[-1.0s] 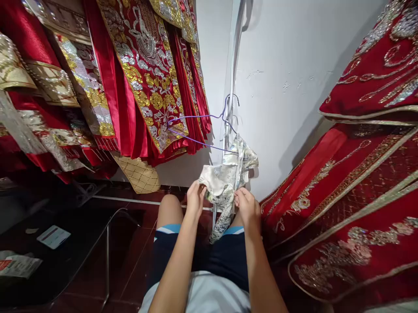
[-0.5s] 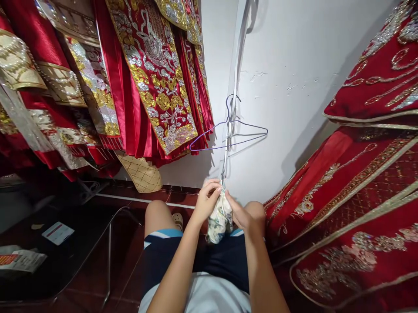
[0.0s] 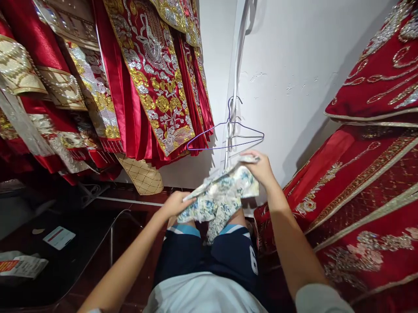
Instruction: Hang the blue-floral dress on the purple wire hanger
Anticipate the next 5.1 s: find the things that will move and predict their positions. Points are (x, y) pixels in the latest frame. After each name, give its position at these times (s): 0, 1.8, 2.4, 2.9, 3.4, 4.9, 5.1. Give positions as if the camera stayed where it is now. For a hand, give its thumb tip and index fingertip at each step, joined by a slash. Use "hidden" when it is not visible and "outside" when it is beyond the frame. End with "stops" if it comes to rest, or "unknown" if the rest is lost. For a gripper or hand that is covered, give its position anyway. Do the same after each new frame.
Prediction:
blue-floral dress: (219, 198) (230, 173) (208, 184) (187, 191) (227, 169) (222, 172) (223, 174)
purple wire hanger: (227, 133) (229, 126) (188, 123) (209, 168) (229, 124) (228, 136) (228, 136)
left hand: (197, 200)/(187, 203) (202, 131)/(199, 127) (198, 120)/(202, 128) (213, 110)/(224, 121) (211, 153)/(208, 150) (214, 175)/(211, 174) (205, 179)/(190, 173)
right hand: (239, 163)/(239, 157) (269, 142)/(256, 149) (231, 157)/(222, 157) (260, 151)/(256, 158) (284, 135)/(281, 145) (232, 186)/(231, 192) (231, 188)/(230, 194)

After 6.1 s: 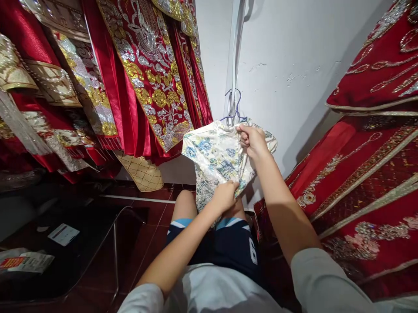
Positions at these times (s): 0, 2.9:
blue-floral dress: (221, 165) (231, 188)
left hand: (233, 194)/(237, 195) (217, 188)/(206, 188)
right hand: (239, 122)/(240, 129) (250, 157)/(249, 151)

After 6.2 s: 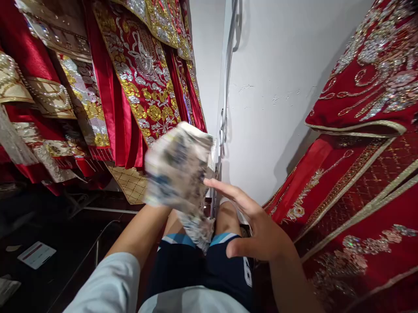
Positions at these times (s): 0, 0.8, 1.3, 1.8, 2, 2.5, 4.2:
blue-floral dress: hidden (214, 184) (210, 178) (213, 180) (216, 177) (220, 180) (224, 208)
right hand: (231, 259)/(212, 186) (235, 193)/(230, 194) (214, 189)/(214, 200) (216, 197)/(215, 207) (219, 178)/(217, 186) (224, 140)/(222, 147) (230, 190)/(217, 194)

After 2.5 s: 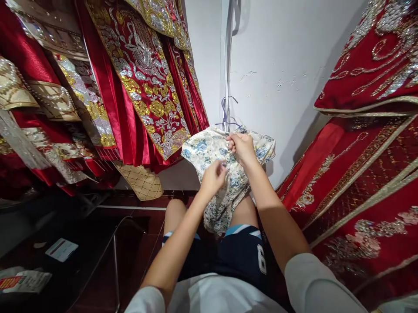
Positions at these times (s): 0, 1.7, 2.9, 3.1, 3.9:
blue-floral dress: (227, 172) (233, 198) (220, 204) (217, 191) (220, 184)
left hand: (226, 169)/(229, 164) (236, 180)/(237, 184) (213, 199)/(206, 197) (193, 185)/(187, 186) (198, 156)/(197, 160)
right hand: (229, 131)/(227, 138) (238, 181)/(224, 185) (233, 177)/(229, 174) (231, 161)/(226, 152) (241, 150)/(244, 155)

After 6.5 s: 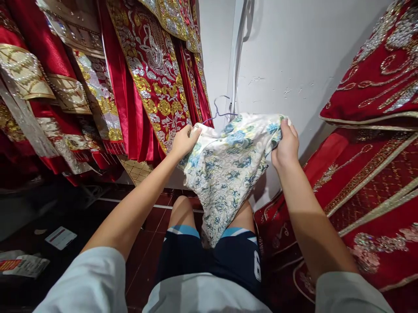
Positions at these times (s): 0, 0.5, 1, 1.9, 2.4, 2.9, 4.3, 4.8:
blue-floral dress: (229, 167) (167, 216) (225, 177) (222, 176) (223, 174) (221, 175) (220, 174) (234, 189)
purple wire hanger: (222, 115) (175, 170) (234, 127) (229, 136) stops
left hand: (200, 130)/(195, 136) (199, 137)/(206, 157) (190, 158)/(203, 159) (222, 199)/(217, 192) (225, 200)/(221, 194) (220, 198)/(213, 190) (186, 124)/(192, 130) (200, 175)/(200, 178)
right hand: (282, 120)/(273, 115) (226, 167)/(221, 168) (282, 150)/(278, 156) (223, 191)/(226, 202) unknown

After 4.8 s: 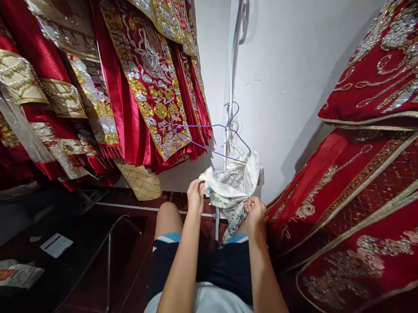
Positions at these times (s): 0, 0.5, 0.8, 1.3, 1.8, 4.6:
blue-floral dress: (233, 191) (219, 221) (227, 208) (218, 194) (219, 189) (207, 171)
left hand: (198, 178)/(198, 181) (220, 179)/(222, 183) (219, 199)/(219, 204) (191, 185)/(189, 189) (194, 163)/(193, 170) unknown
right hand: (253, 198)/(252, 207) (217, 206)/(214, 203) (232, 177)/(228, 172) (237, 148)/(235, 148) (248, 155)/(258, 161) (224, 209)/(214, 195)

